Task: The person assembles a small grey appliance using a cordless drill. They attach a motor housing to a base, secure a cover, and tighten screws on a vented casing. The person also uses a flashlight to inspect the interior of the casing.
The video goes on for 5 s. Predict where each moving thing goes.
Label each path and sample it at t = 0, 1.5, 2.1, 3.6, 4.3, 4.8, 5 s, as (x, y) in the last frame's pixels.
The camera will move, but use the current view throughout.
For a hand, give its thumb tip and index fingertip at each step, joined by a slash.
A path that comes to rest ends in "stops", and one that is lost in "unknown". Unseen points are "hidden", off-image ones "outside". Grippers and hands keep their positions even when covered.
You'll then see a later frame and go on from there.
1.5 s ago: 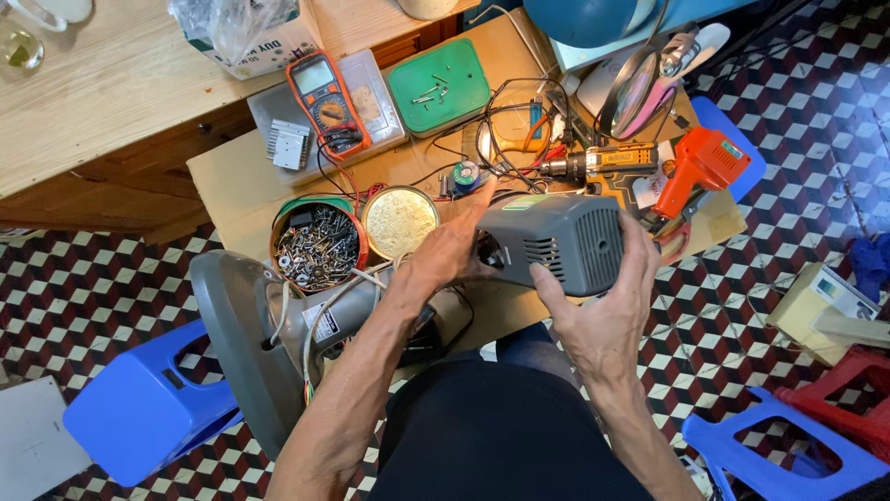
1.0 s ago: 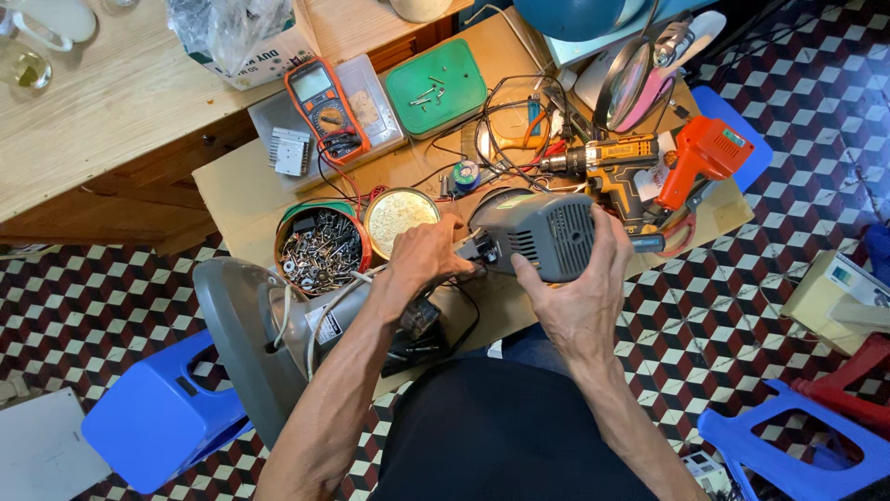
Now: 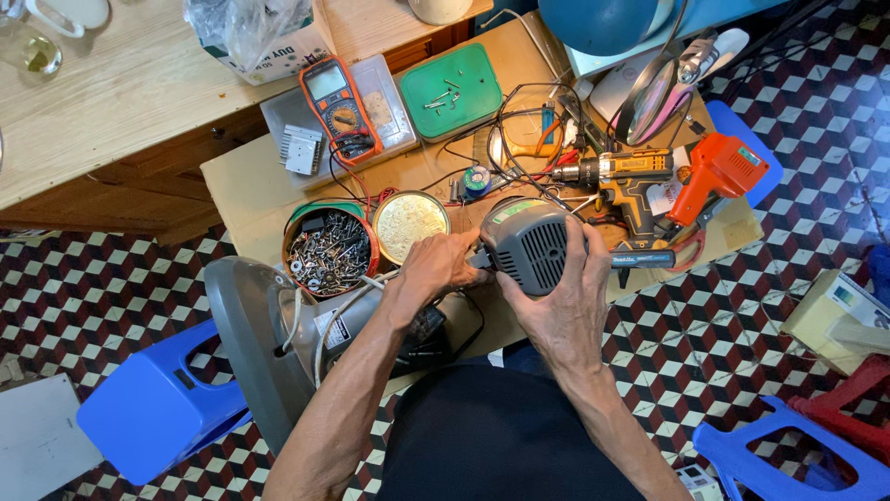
grey vented motor cover: (527, 245) (540, 242) (544, 246) (539, 225) (536, 238) (533, 246) (534, 246)
grey fan stand with base: (323, 331) (357, 313) (366, 311) (361, 246) (356, 308) (352, 336) (352, 334)
black flashlight: hidden hidden hidden outside (737, 237) (621, 359) (612, 365)
left hand: (479, 276)/(478, 237) (523, 284)/(518, 211) (535, 299)/(521, 215) (536, 280)/(517, 204) (539, 289)/(519, 209) (535, 294)/(507, 205) (535, 295)/(508, 208)
right hand: (503, 284)/(572, 219) (501, 288)/(586, 223) (608, 261)/(618, 240) outside (719, 234)/(758, 201) (580, 357)/(644, 312) (569, 367)/(630, 321)

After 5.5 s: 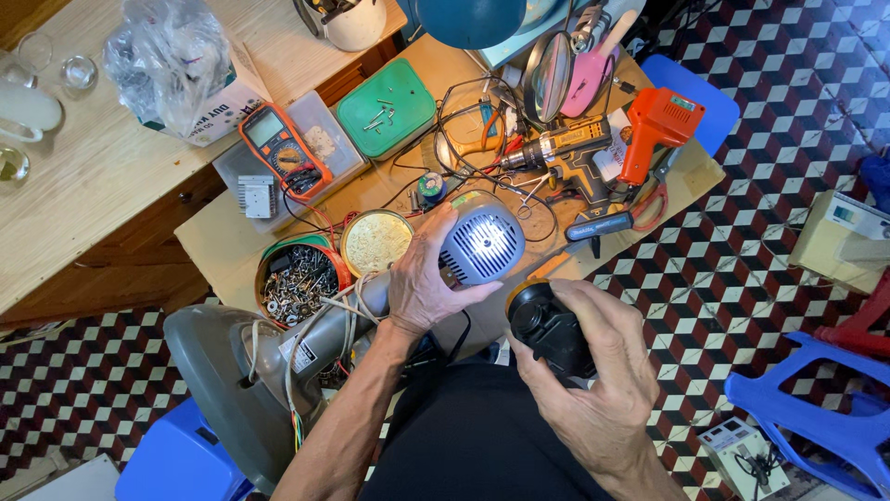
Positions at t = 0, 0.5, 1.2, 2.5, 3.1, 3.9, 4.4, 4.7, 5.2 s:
black flashlight: (551, 328) (546, 346) (535, 358) (529, 346) (510, 332) (505, 323) (500, 320) (496, 314) (506, 309)
right hand: (512, 335)/(557, 286) (505, 350)/(551, 300) (494, 365)/(536, 311) (493, 360)/(530, 309) (486, 354)/(522, 303) (488, 350)/(527, 297) stops

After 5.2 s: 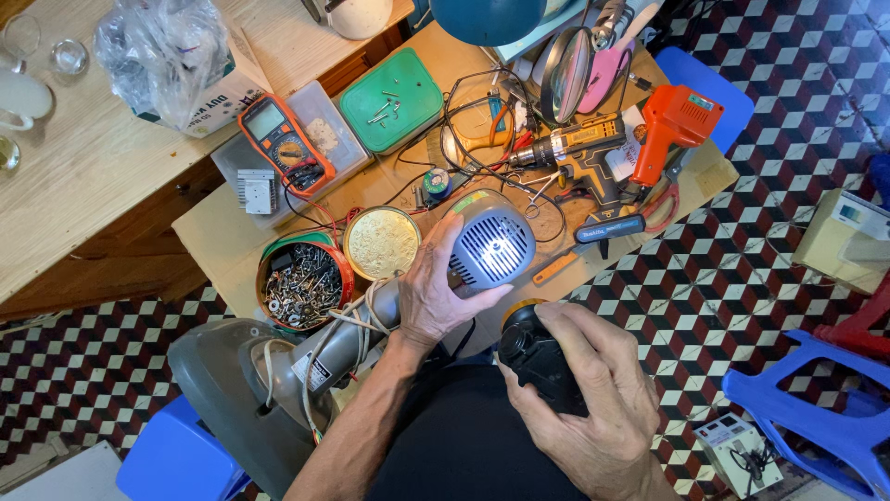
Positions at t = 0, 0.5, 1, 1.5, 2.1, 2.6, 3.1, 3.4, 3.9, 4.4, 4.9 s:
grey vented motor cover: (491, 242) (492, 241) (494, 240) (503, 236) (510, 216) (506, 221) (501, 224) (501, 224) (504, 221) (505, 221) (507, 238)
grey fan stand with base: (302, 374) (306, 375) (309, 376) (333, 364) (350, 308) (324, 325) (314, 339) (316, 339) (316, 338) (322, 353) (319, 379)
black flashlight: (541, 358) (539, 356) (548, 344) (671, 252) (543, 199) (544, 203) stops
left hand: (507, 293)/(457, 218) (507, 290)/(456, 216) (509, 288)/(460, 217) (514, 289)/(465, 212) (526, 281)/(475, 201) (529, 289)/(478, 211) (527, 293)/(478, 216) (530, 294)/(480, 214) (533, 288)/(482, 210) (525, 276)/(475, 198) (521, 280)/(468, 207)
right hand: (502, 367)/(547, 313) (501, 368)/(547, 314) (511, 355)/(534, 323) (636, 256)/(692, 212) (548, 211)/(543, 178) (503, 177)/(493, 171) (497, 178)/(482, 180) (490, 184)/(481, 183) (485, 182)/(481, 181) (578, 182)/(577, 171) (547, 255)/(551, 240)

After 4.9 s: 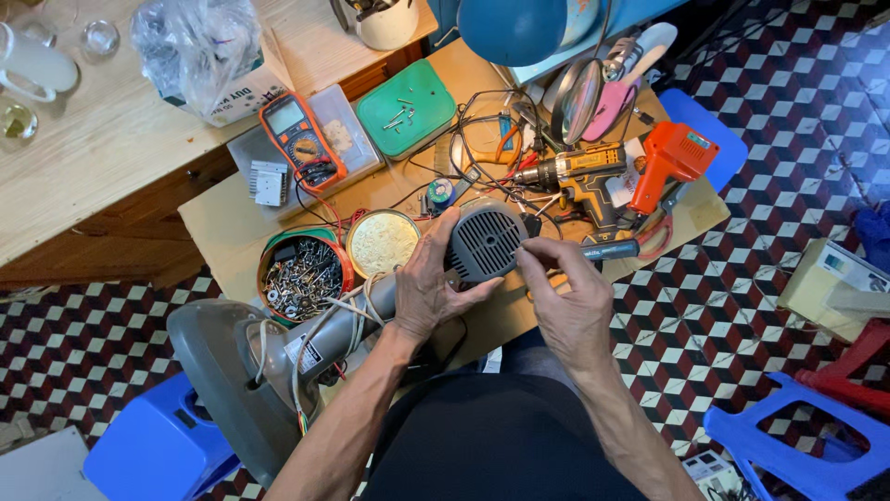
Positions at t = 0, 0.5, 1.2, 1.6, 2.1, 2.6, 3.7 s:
yellow and black cordless drill: (585, 180) (585, 180) (585, 180) (585, 180) (585, 180) (592, 181) (700, 269)
right hand: (520, 258)/(525, 244) (499, 252)/(503, 242) (492, 258)/(497, 247) (494, 254)/(498, 241) (497, 268)/(495, 246) (600, 206)/(626, 190) (658, 285)/(674, 259)

